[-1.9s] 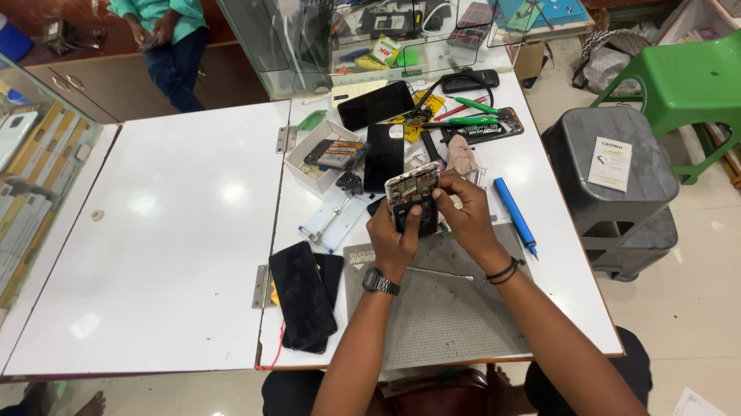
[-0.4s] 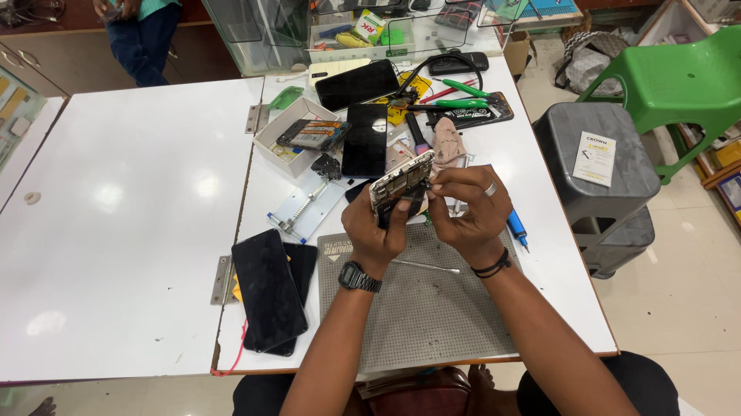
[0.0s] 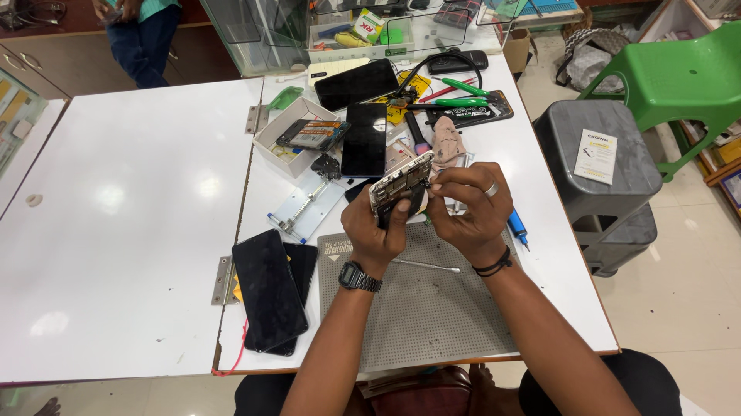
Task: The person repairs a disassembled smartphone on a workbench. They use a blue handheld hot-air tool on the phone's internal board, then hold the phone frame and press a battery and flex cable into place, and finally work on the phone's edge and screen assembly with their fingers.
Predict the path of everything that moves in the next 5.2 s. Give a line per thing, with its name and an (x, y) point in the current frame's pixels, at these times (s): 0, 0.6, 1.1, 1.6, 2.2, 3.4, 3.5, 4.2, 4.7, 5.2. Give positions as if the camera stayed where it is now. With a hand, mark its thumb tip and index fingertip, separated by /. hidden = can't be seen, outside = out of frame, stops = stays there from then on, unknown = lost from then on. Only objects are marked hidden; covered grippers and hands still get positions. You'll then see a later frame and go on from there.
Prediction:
left hand: (407, 200)/(392, 185) (404, 200)/(392, 191) (412, 206)/(396, 196) (416, 209)/(400, 200) (406, 210)/(392, 195) (410, 188)/(400, 181) (410, 187)/(400, 180) (412, 190)/(400, 186) (409, 189)/(398, 180) (398, 189)/(389, 176)
right hand: (431, 186)/(441, 190) (426, 183)/(435, 176) (432, 188)/(442, 184) (431, 191)/(446, 189) (428, 187)/(442, 174) (431, 171)/(421, 174) (431, 173)/(422, 173) (429, 174)/(426, 163) (425, 174)/(420, 164) (406, 188)/(408, 162)

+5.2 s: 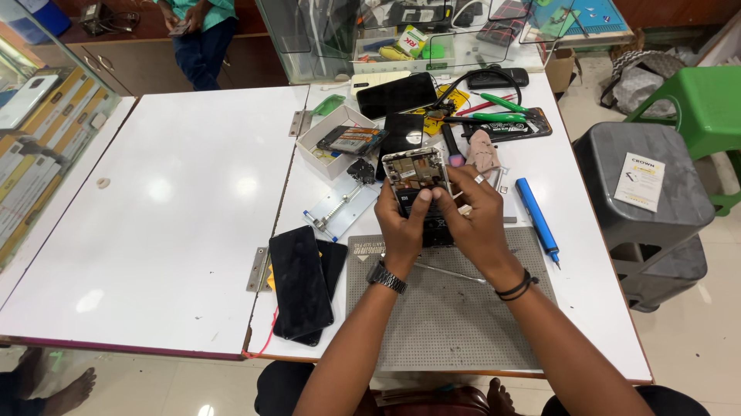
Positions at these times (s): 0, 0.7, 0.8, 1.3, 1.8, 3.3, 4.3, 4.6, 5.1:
left hand: (427, 191)/(418, 179) (416, 196)/(414, 191) (416, 199)/(416, 189) (427, 194)/(414, 178) (438, 192)/(422, 179) (431, 186)/(421, 181) (435, 184)/(421, 184) stops
right hand: (435, 190)/(438, 165) (424, 206)/(426, 179) (426, 205)/(429, 180) (433, 191)/(433, 180) (443, 189)/(439, 188) (440, 192)/(434, 182) (440, 191)/(443, 173) (441, 189)/(443, 170) (445, 183)/(447, 173)

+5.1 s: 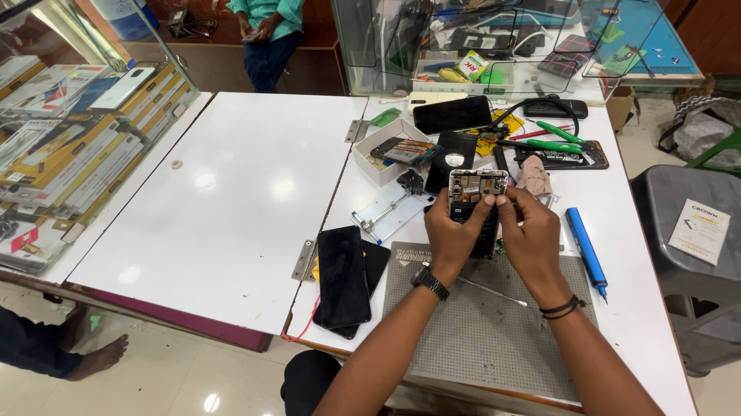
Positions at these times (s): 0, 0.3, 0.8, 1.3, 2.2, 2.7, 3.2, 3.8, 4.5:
opened smartphone with exposed battery: (476, 208) (482, 209) (478, 208) (475, 208) (481, 208) (481, 209) (472, 210) (459, 224) (452, 232)
left hand: (492, 199)/(474, 198) (497, 203)/(478, 196) (492, 201)/(477, 195) (488, 202)/(474, 192) (497, 205)/(479, 200) (497, 207)/(480, 198) (486, 209)/(470, 195) (462, 230)/(448, 211) (460, 239)/(442, 219)
right hand: (497, 198)/(499, 189) (506, 197)/(506, 192) (501, 197)/(498, 185) (496, 204)/(497, 184) (504, 202)/(497, 197) (504, 202)/(496, 195) (492, 209)/(495, 193) (473, 233)/(482, 217) (471, 240)/(481, 229)

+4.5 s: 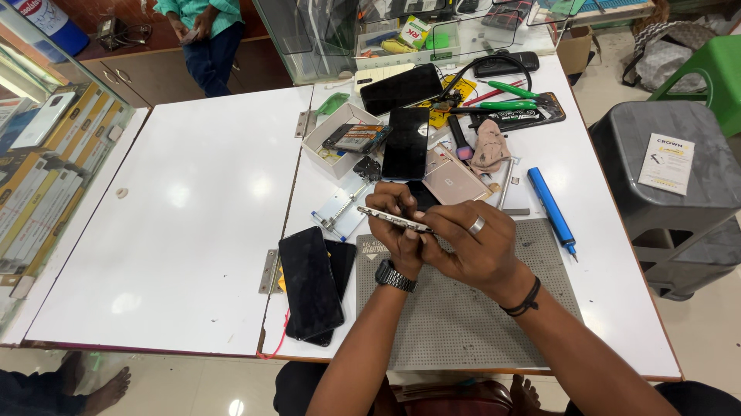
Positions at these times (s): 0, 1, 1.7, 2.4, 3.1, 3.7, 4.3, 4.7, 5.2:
opened smartphone with exposed battery: (402, 223) (401, 219) (401, 218) (401, 224) (418, 202) (459, 181) (448, 185) (438, 181) (442, 182)
left hand: (412, 229)/(395, 208) (417, 229)/(398, 207) (417, 230)/(399, 206) (420, 234)/(402, 206) (434, 206)/(403, 186) (447, 190)/(437, 183) (446, 189)/(425, 176) (447, 181)/(419, 164) (452, 184)/(424, 166)
right hand: (420, 231)/(427, 218) (426, 222)/(427, 210) (427, 222)/(426, 208) (428, 228)/(429, 216) (442, 198)/(447, 179) (457, 181)/(454, 169) (459, 183)/(459, 176) (465, 172)/(458, 161) (467, 171)/(465, 159)

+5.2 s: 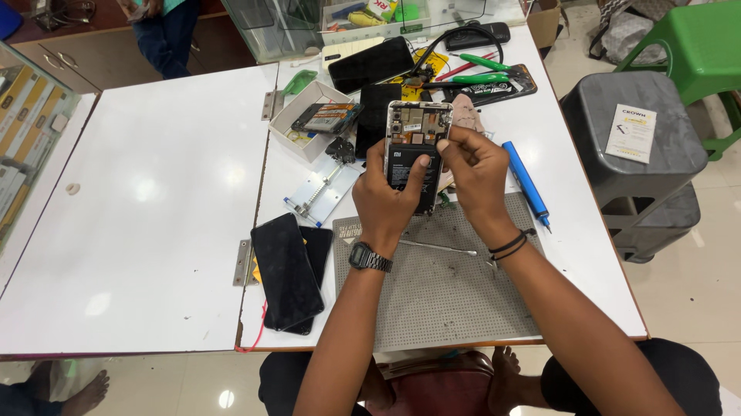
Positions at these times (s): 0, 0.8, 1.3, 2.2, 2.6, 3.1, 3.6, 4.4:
opened smartphone with exposed battery: (416, 156) (422, 158) (417, 159) (434, 145) (433, 142) (434, 143) (438, 147) (443, 148)
left hand: (426, 158)/(396, 141) (433, 163)/(402, 143) (429, 163)/(395, 143) (386, 153)/(415, 133) (387, 157)/(418, 146) (400, 158)/(424, 150) (437, 169)/(435, 159) (444, 171)/(428, 172)
right hand: (441, 143)/(438, 131) (449, 150)/(447, 144) (445, 151)/(446, 143) (462, 127)/(454, 116) (462, 126)/(458, 107) (463, 127)/(462, 107) (465, 129)/(462, 108) (469, 130)/(459, 115)

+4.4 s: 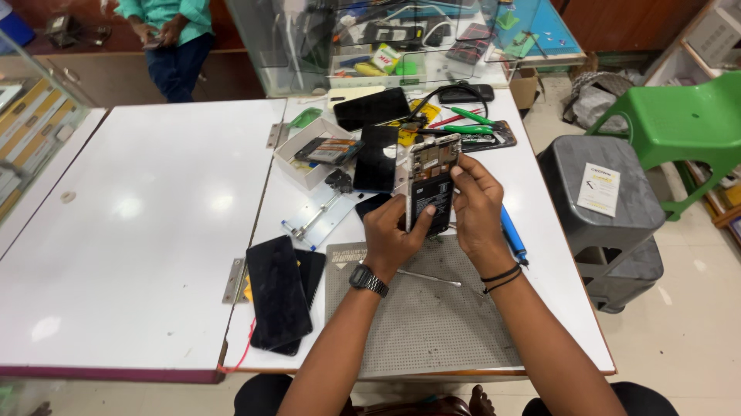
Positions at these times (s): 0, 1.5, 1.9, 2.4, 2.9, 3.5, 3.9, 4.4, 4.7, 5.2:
opened smartphone with exposed battery: (432, 185) (445, 193) (449, 191) (437, 174) (420, 182) (397, 195) (388, 191) (380, 190) (389, 190) (358, 172)
red charging cable: hidden (499, 48) (496, 55) (515, 121) (540, 198) (574, 251) (632, 236) (526, 183) (465, 142) (449, 157)
left hand: (432, 205)/(418, 205) (439, 197)/(424, 202) (441, 198)/(427, 202) (433, 178)/(422, 179) (420, 191)/(403, 186) (398, 204)/(393, 197) (382, 185)/(396, 188) (370, 185)/(398, 182) (377, 191)/(412, 185) (352, 174)/(365, 193)
right hand: (455, 172)/(447, 157) (481, 30)/(485, 32) (486, 41)/(489, 44) (498, 159)/(499, 154) (554, 265)/(554, 265) (597, 329)/(594, 333) (668, 240)/(639, 240) (548, 149)/(539, 143) (481, 126)/(483, 123) (420, 170)/(414, 171)

